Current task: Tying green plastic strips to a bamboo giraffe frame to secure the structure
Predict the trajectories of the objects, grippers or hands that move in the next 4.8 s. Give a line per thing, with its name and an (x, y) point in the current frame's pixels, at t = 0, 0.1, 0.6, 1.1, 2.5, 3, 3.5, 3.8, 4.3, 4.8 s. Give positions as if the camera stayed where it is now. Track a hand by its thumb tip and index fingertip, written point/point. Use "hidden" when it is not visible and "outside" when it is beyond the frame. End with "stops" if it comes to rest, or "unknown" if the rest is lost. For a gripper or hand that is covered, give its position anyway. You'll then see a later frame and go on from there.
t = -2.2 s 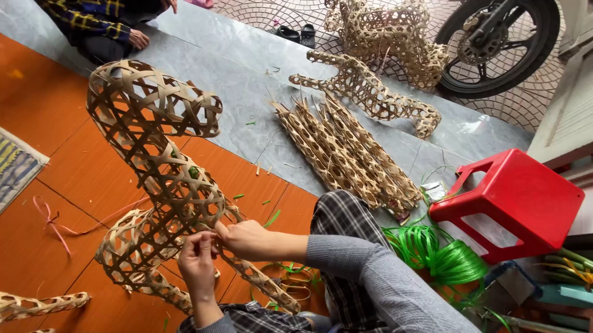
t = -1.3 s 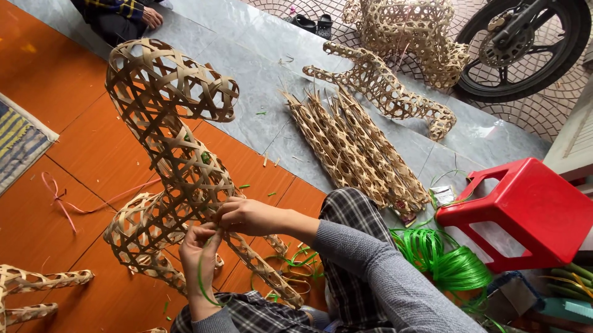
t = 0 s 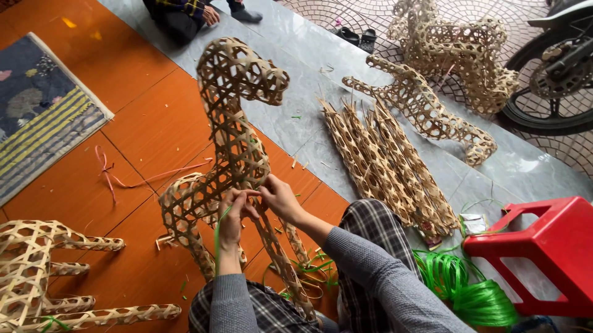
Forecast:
woven bamboo giraffe frame: (236, 162) (238, 162) (240, 168) (254, 170) (262, 172) (264, 171) (263, 171) (263, 170) (257, 180) (244, 182)
short green plastic strip: (219, 227) (221, 224) (259, 209) (282, 192) (273, 185) (260, 192) (260, 198) (264, 194) (255, 207) (248, 211)
left hand: (243, 191)/(252, 197) (243, 187)/(250, 197) (249, 196)/(252, 201) (261, 200)/(262, 200) (262, 201)/(251, 184) (260, 199)/(256, 188) (260, 204)/(259, 206) (261, 210)/(260, 213) (253, 202)/(258, 220) (245, 208)/(246, 217)
right hand: (260, 190)/(262, 191) (262, 187)/(265, 188) (260, 204)/(253, 199) (256, 200)/(259, 202) (261, 200)/(264, 202) (264, 198)/(262, 202) (258, 200)/(260, 202) (268, 187)/(262, 183) (249, 224)/(247, 226) (280, 231)/(293, 225)

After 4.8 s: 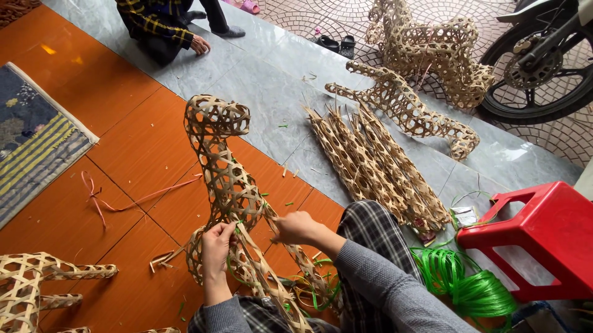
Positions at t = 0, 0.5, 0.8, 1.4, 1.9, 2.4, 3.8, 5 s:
woven bamboo giraffe frame: (232, 199) (190, 217) (190, 217) (200, 212) (215, 207) (217, 208) (216, 207) (224, 198)
yellow-handled scissors: (276, 283) (276, 283) (276, 283) (298, 274) (291, 224) (239, 242) (263, 208) (331, 219)
short green plastic strip: (237, 228) (195, 244) (199, 245) (205, 242) (222, 225) (228, 233) (223, 229) (250, 229)
left hand: (234, 224)/(236, 234) (192, 242)/(196, 248) (196, 246)/(201, 255) (200, 243)/(206, 251) (224, 230)/(225, 232) (224, 228)/(225, 232) (222, 232)/(224, 238) (253, 223)/(246, 216)
right hand: (273, 244)/(285, 236) (276, 210)/(277, 219) (298, 274)/(301, 266) (309, 284)/(300, 271) (292, 217)/(297, 221) (280, 234)/(276, 250) (254, 206)/(264, 209) (262, 243)/(262, 237)

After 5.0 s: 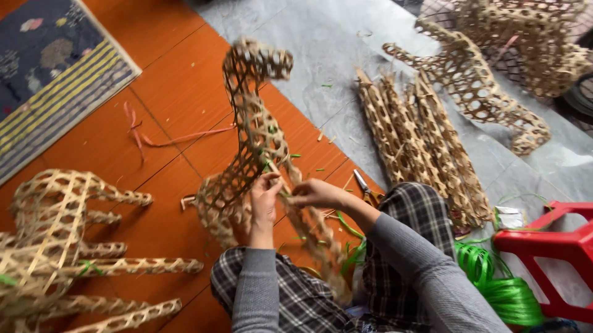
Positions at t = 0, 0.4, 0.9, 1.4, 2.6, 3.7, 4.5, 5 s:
woven bamboo giraffe frame: (259, 153) (237, 129) (238, 131) (231, 141) (227, 142) stops
short green plastic strip: (280, 188) (286, 182) (281, 175) (284, 189) stops
left hand: (284, 182)/(278, 174) (283, 182)/(284, 175) (245, 175)/(238, 165) (252, 168)/(261, 176) (250, 171)/(261, 182) (253, 170)/(269, 196) (255, 169)/(266, 190) (253, 167)/(265, 191)
right hand: (291, 204)/(291, 198) (287, 192)/(289, 179) (289, 190)/(293, 180) (287, 200)/(292, 189) (289, 203)/(295, 192) stops

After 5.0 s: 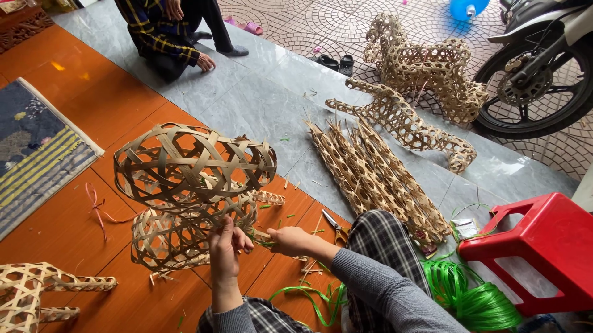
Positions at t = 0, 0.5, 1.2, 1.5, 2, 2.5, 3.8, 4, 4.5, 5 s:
short green plastic strip: (263, 241) (264, 242) (264, 243) (264, 243) (260, 241) (259, 241) (262, 241) (263, 240) (261, 229) (251, 239)
left hand: (228, 218)/(242, 241) (227, 217)/(244, 239) (223, 218)/(243, 232) (227, 218)/(253, 238) (207, 233)/(198, 230) (210, 229)/(196, 228) (219, 215)/(221, 224) (219, 214)/(225, 222) (216, 216)/(223, 215) (218, 217)/(222, 214)
right hand: (271, 252)/(274, 240) (271, 251)/(274, 239) (270, 252)/(274, 241) (269, 251)/(275, 240) (268, 250)/(274, 240) (267, 251)/(272, 241) (270, 250)/(272, 242) (269, 249)/(276, 241) (263, 235)/(259, 230) (250, 244)/(232, 224)

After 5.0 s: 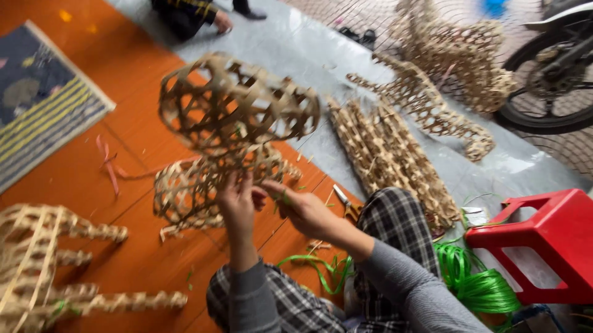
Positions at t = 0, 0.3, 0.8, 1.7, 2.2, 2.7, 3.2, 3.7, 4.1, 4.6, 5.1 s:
short green plastic strip: (283, 199) (280, 194) (266, 190) (258, 178) hidden hidden hidden hidden (272, 224) (278, 223) (255, 175)
left hand: (249, 174)/(252, 173) (249, 178)/(244, 166) (247, 177)/(246, 169) (251, 174)/(251, 170) (246, 175)/(252, 168) (249, 176)/(259, 179) (250, 177)/(255, 172) (249, 178)/(253, 172) (251, 174)/(251, 164) (246, 174)/(241, 174) (246, 186)/(246, 184)
right hand: (281, 203)/(265, 181) (274, 203)/(263, 174) (258, 198)/(261, 169) (255, 192)/(247, 173) (287, 186)/(271, 176) (381, 325)/(386, 311) (301, 226)/(310, 228) (259, 173)/(257, 173) (257, 172)/(255, 177) (257, 174)/(251, 170) (256, 175)/(252, 175)

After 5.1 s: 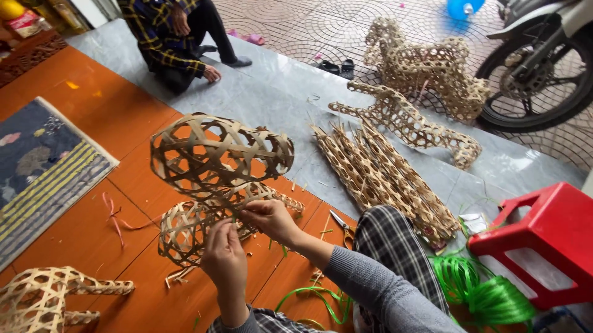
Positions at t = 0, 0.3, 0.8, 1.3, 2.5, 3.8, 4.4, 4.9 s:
short green plastic strip: (239, 215) (245, 214) (251, 215) (253, 246) (243, 248) hidden (245, 224) (257, 202)
left hand: (231, 226)/(232, 224) (245, 230)/(245, 235) (253, 224)/(251, 217) (252, 229)/(251, 225) (242, 219)/(243, 222) (249, 222)/(252, 223) (254, 218)/(255, 220) (255, 222)/(254, 221)
right hand: (240, 214)/(237, 215) (241, 213)/(241, 217) (252, 218)/(254, 220) (250, 219)/(240, 211) (248, 219)/(234, 219) (257, 219)/(251, 221) (262, 218)/(257, 220) (258, 220)/(244, 220)

